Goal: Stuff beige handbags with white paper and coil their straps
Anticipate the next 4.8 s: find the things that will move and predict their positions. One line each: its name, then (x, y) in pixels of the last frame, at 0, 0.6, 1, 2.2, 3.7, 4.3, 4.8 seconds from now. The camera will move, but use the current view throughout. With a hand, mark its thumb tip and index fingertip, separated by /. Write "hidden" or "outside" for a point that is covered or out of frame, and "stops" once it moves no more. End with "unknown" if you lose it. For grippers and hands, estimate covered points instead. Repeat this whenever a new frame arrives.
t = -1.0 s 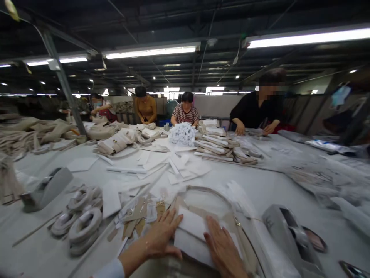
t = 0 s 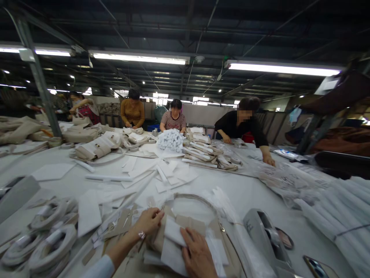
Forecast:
translucent white paper strip: hidden (160, 277) outside hidden outside outside outside
right hand: (188, 248)/(182, 229) (184, 245)/(181, 227) (179, 249)/(180, 227) (183, 271)/(182, 236) (176, 261)/(173, 236) (166, 267)/(165, 238) (165, 262)/(164, 236)

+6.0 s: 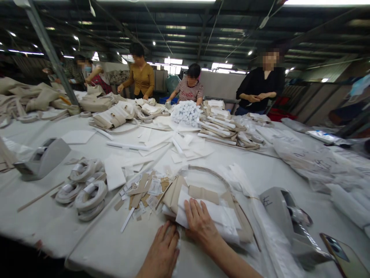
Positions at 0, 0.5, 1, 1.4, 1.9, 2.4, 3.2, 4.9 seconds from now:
translucent white paper strip: (180, 216) (178, 217) (178, 214) (177, 213) (178, 212) (182, 224) (179, 236) (179, 193)
left hand: (175, 247)/(179, 233) (182, 253)/(184, 243) (182, 173)/(178, 170) (183, 172)/(181, 172) (187, 168)/(184, 170) (195, 220)/(198, 195) (182, 228)/(184, 207) (184, 230)/(187, 206)
right hand: (188, 219)/(186, 202) (185, 220)/(181, 207) (185, 222)/(181, 209) (187, 222)/(181, 208) (186, 222)/(181, 209) (181, 223)/(180, 209) (180, 229)/(180, 210) (182, 175)/(184, 178)

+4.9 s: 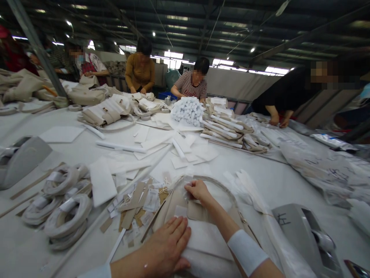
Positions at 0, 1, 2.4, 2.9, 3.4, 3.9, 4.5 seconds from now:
translucent white paper strip: (181, 210) (189, 224) hidden hidden (183, 234) (182, 263) (181, 269)
left hand: (188, 266)/(191, 229) (189, 268)/(191, 231) (157, 227)/(168, 210) outside (178, 249)/(185, 231) (173, 253)/(187, 236) (177, 262)/(187, 237)
right hand: (184, 185)/(186, 189) (189, 222)/(181, 217) unknown

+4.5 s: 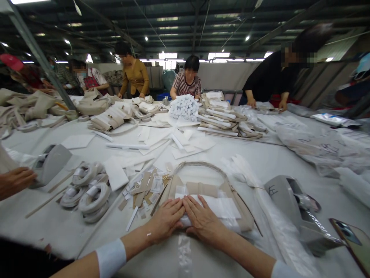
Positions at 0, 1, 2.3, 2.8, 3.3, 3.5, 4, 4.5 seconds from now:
translucent white paper strip: (184, 228) (184, 227) (182, 207) (182, 216) (182, 226) (184, 238) (182, 230) (183, 237)
right hand: (185, 225)/(182, 203) (191, 217)/(183, 203) (189, 225)/(183, 202) unknown

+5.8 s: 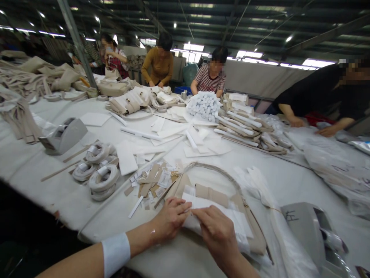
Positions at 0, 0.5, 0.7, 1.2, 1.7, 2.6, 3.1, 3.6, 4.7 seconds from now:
translucent white paper strip: (191, 212) (191, 201) (192, 202) (191, 199) (193, 198) (194, 198) (189, 201) (189, 199) (191, 198)
small piece of clear tape: hidden hidden hidden hidden hidden hidden hidden outside (289, 242)
left hand: (184, 221)/(193, 215) (189, 206)/(188, 211) (187, 200)/(188, 204) (203, 239)/(200, 200) (195, 220)/(195, 201) (196, 231)/(197, 202) (187, 223)/(192, 209) (186, 221)/(193, 209) (196, 230)/(197, 204)
right hand: (201, 213)/(191, 212) (193, 194)/(190, 197) (192, 194)/(190, 196) (193, 192)/(191, 196) (204, 190)/(199, 184) (206, 196)/(205, 184) outside outside (294, 249)/(290, 250)

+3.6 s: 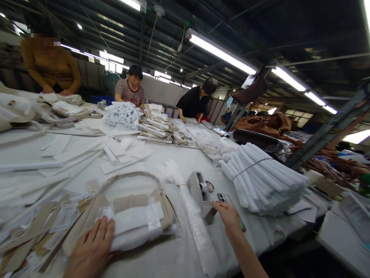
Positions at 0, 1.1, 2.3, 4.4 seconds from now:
small piece of clear tape: (210, 203) (173, 200) (104, 201) hidden
left hand: (104, 241)/(112, 222) (116, 242)/(114, 214) (113, 227)/(110, 213) (102, 244)/(100, 221)
right hand: (214, 201)/(213, 205) (174, 202)/(175, 204) (111, 202)/(108, 201) (112, 201)/(119, 188)

